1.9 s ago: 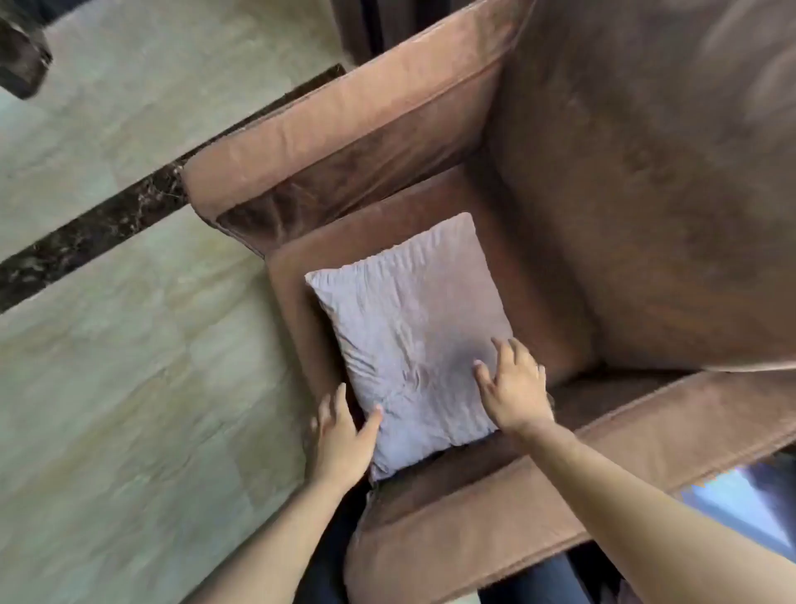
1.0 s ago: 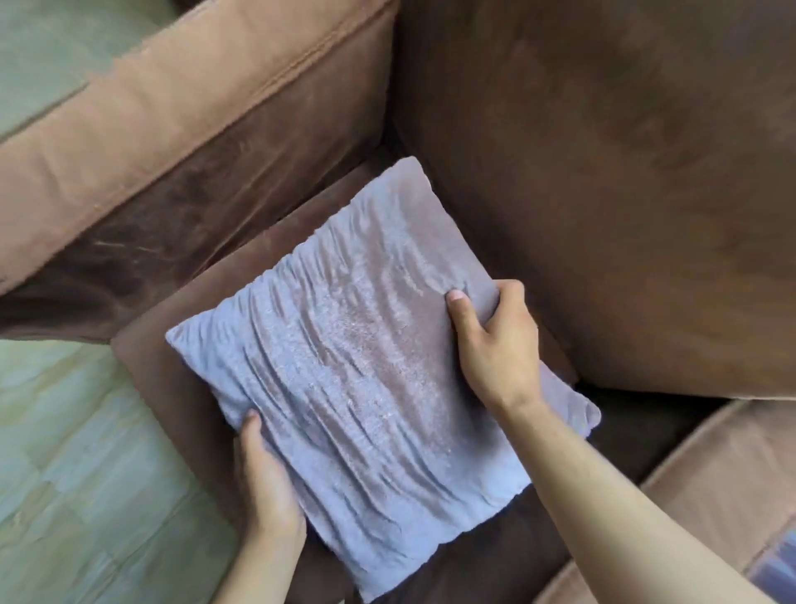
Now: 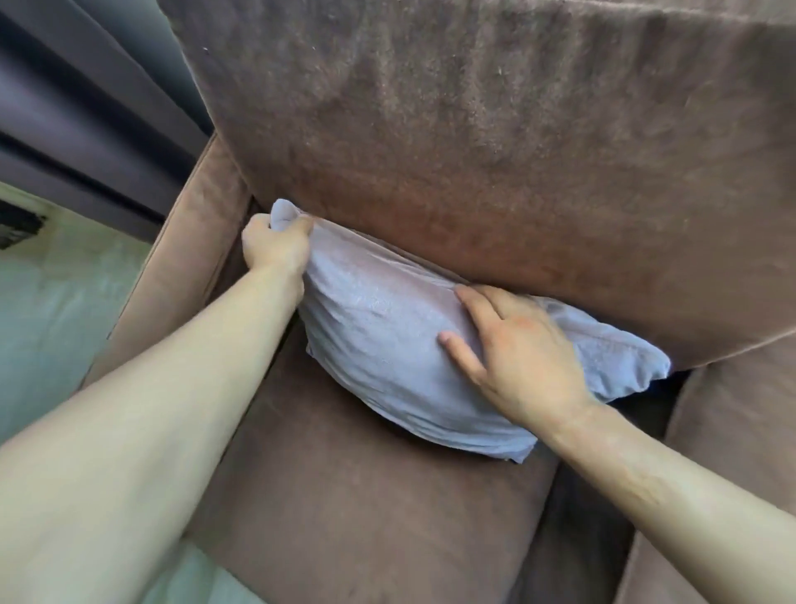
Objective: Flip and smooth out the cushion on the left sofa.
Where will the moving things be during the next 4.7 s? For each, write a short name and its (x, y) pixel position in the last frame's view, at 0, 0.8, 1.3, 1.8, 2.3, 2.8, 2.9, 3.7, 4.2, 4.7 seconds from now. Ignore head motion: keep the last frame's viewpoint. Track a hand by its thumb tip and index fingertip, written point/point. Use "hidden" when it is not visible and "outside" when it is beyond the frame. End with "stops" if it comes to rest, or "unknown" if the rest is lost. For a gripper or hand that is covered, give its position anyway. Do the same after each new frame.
lavender-gray velvet cushion: (429, 346) (443, 330) (425, 327) (419, 327) (431, 335) (422, 343) (418, 340) (426, 323) (410, 338) (402, 335)
left hand: (305, 214)/(295, 228) (629, 363)/(615, 314) (628, 322)/(616, 328) (689, 347)/(648, 319) (253, 371)/(274, 383) (309, 349)/(321, 354) (311, 363)/(318, 364) (373, 416)/(372, 403) (284, 350)/(278, 346) (267, 213)/(263, 213)
right hand: (463, 330)/(477, 295) (658, 366)/(618, 357) (525, 464)/(517, 460) (455, 477)/(455, 481) (309, 352)/(301, 339) (279, 220)/(301, 194) (280, 208)/(298, 209) (395, 245)/(400, 252) (367, 270)/(376, 240) (558, 319)/(558, 319)

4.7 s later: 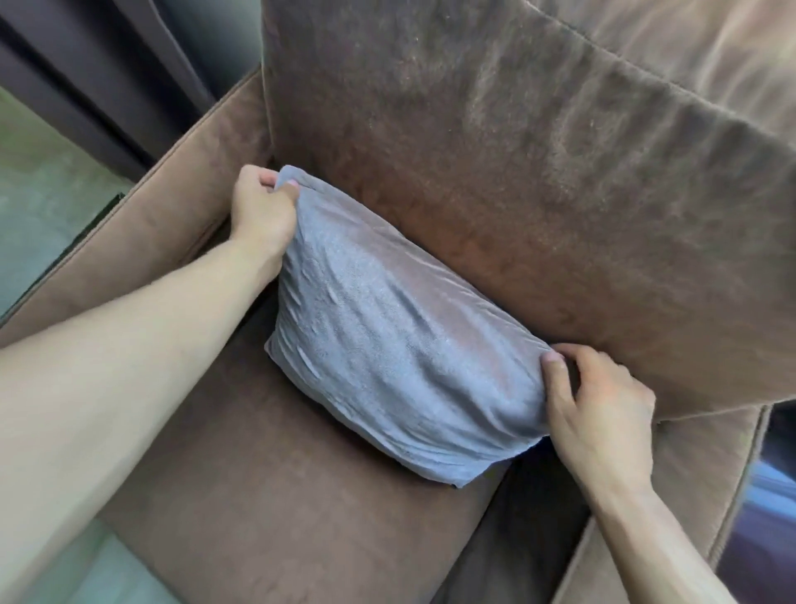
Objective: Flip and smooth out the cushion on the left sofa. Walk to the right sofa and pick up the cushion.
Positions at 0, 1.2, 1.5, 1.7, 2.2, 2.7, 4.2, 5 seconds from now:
lavender-gray velvet cushion: (400, 336) (422, 343) (395, 320) (374, 315) (398, 338) stops
left hand: (292, 180)/(289, 179) (476, 335)/(461, 282) (617, 400)/(619, 370) unknown
right hand: (559, 354)/(554, 354) (582, 461)/(583, 442) (464, 479)/(475, 465) (450, 488)/(449, 490) (407, 495)/(396, 505) (562, 391)/(539, 369) unknown

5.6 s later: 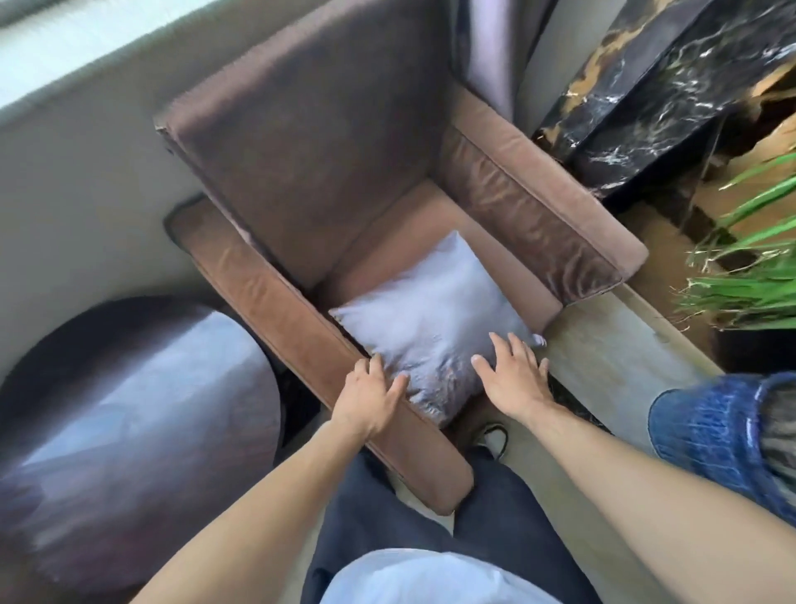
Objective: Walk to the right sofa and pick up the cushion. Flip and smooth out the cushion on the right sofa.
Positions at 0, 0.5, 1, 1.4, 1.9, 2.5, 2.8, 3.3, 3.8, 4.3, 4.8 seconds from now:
lavender-gray velvet cushion: (435, 324) (432, 322) (437, 328) (395, 223) (388, 197) (383, 203) (379, 205) (394, 205) (407, 216) (393, 215) (414, 190)
left hand: (403, 374)/(380, 363) (371, 315)/(371, 347) (352, 302)/(361, 317) (308, 222)/(317, 233) (298, 224)/(305, 221) (303, 229)/(303, 226) (283, 216)/(304, 229) (341, 143)/(340, 166) (449, 110)/(437, 121) (443, 103)/(428, 119) (422, 176)/(388, 149)
right hand: (478, 354)/(495, 332) (477, 281)/(487, 276) (473, 247)/(478, 266) (468, 154)/(456, 172) (323, 216)/(315, 210) (439, 118)/(437, 122) (436, 102)/(438, 124) (453, 122)/(440, 138) (451, 178)/(438, 194) (451, 203)/(442, 215) (434, 274)/(432, 283)

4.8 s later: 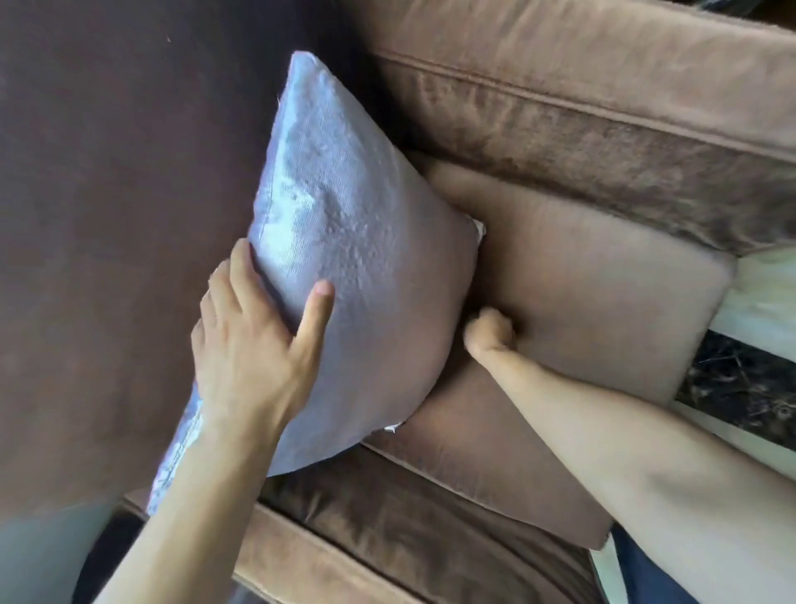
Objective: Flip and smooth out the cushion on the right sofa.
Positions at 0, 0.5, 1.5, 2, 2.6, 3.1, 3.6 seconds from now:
lavender-gray velvet cushion: (342, 286) (345, 290) (286, 336) (284, 361) (307, 348) (325, 346) (317, 380)
left hand: (326, 283)/(243, 245) (227, 374)/(213, 359) (260, 423)/(205, 388) (258, 429)/(182, 407) (196, 488)/(183, 486) (176, 484)/(228, 451) (182, 472)/(215, 491)
right hand: (471, 321)/(475, 330) (406, 419)/(392, 409) (313, 355)/(291, 326) (235, 222)/(227, 182) (330, 130)/(340, 106) (340, 83)/(360, 108) (273, 325)/(249, 294)

